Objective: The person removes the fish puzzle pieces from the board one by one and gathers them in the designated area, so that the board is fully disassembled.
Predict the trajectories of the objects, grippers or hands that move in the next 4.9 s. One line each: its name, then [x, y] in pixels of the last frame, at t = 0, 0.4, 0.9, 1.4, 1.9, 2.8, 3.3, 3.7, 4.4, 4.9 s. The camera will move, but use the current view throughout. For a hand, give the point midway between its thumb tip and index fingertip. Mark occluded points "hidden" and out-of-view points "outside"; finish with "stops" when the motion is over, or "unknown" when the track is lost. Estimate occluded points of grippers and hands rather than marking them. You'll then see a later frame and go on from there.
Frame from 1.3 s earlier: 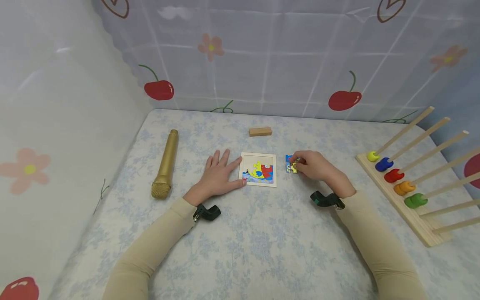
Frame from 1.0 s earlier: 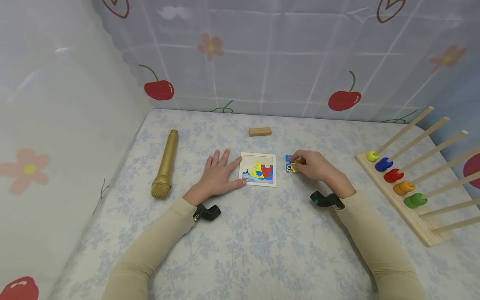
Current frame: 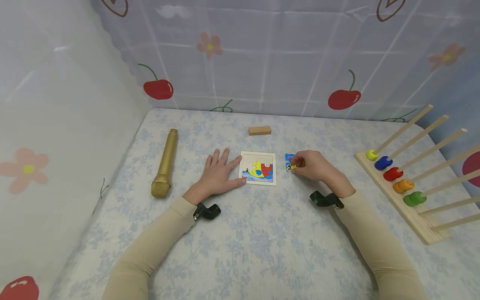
right hand: [295, 169] [294, 170] [294, 170] [295, 169] [297, 167] [258, 165] stops

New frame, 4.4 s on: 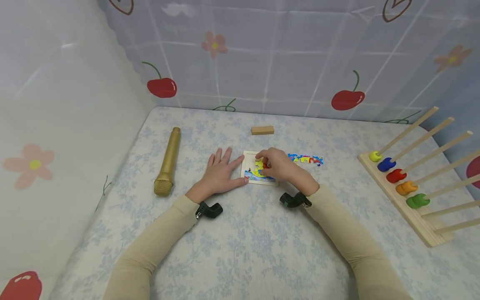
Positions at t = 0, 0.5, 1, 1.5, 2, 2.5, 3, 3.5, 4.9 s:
yellow fish body puzzle piece: [259, 167] [260, 165] [260, 166] [261, 166] [261, 165] [287, 159] [302, 162] [302, 164] [302, 166]
right hand: [260, 166] [260, 167] [259, 166] [260, 164] [261, 164] [288, 156] [308, 158] [310, 163] [310, 167]

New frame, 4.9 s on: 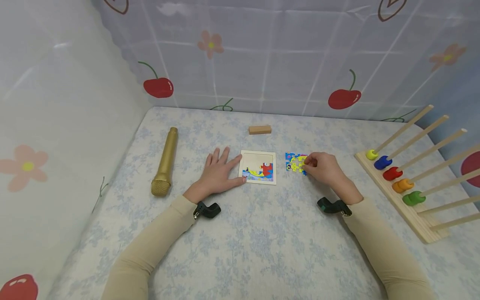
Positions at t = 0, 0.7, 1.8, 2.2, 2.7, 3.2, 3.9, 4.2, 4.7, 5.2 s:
red fish tail puzzle piece: [267, 168] [267, 168] [267, 168] [266, 168] [266, 168] [267, 167] [267, 167] [267, 167] [268, 164] [295, 160]
right hand: [307, 166] [306, 166] [269, 160] [267, 166] [266, 169] [267, 169] [268, 168] [269, 166] [271, 163] [297, 159]

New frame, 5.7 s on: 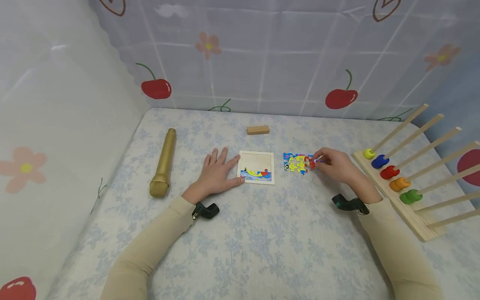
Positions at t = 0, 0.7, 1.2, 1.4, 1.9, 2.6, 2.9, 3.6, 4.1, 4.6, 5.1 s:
right hand: [316, 163] [315, 166] [315, 168] [315, 168] [315, 168] [315, 168] [315, 167] [315, 165] [279, 163] [249, 169] [248, 172]

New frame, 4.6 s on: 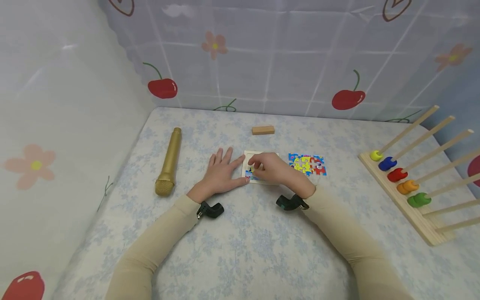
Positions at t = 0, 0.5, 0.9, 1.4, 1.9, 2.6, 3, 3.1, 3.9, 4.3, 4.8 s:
blue corner puzzle piece with pink spot: [250, 174] [250, 174] [250, 173] [250, 173] [250, 173] [249, 173] [251, 170] [255, 168] [297, 172] [297, 177] [294, 177]
right hand: [254, 169] [252, 172] [252, 174] [252, 173] [251, 174] [250, 173] [253, 169] [257, 166] [299, 173] stops

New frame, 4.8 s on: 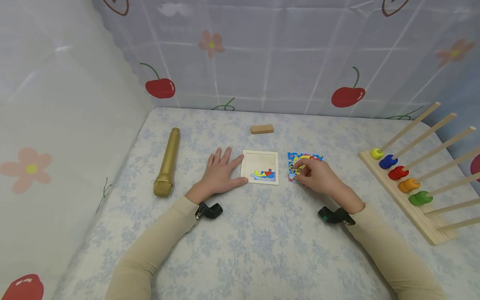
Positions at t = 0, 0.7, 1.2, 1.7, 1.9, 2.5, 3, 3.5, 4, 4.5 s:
right hand: [297, 175] [297, 177] [299, 179] [299, 179] [299, 178] [299, 178] [279, 173] [261, 176] stops

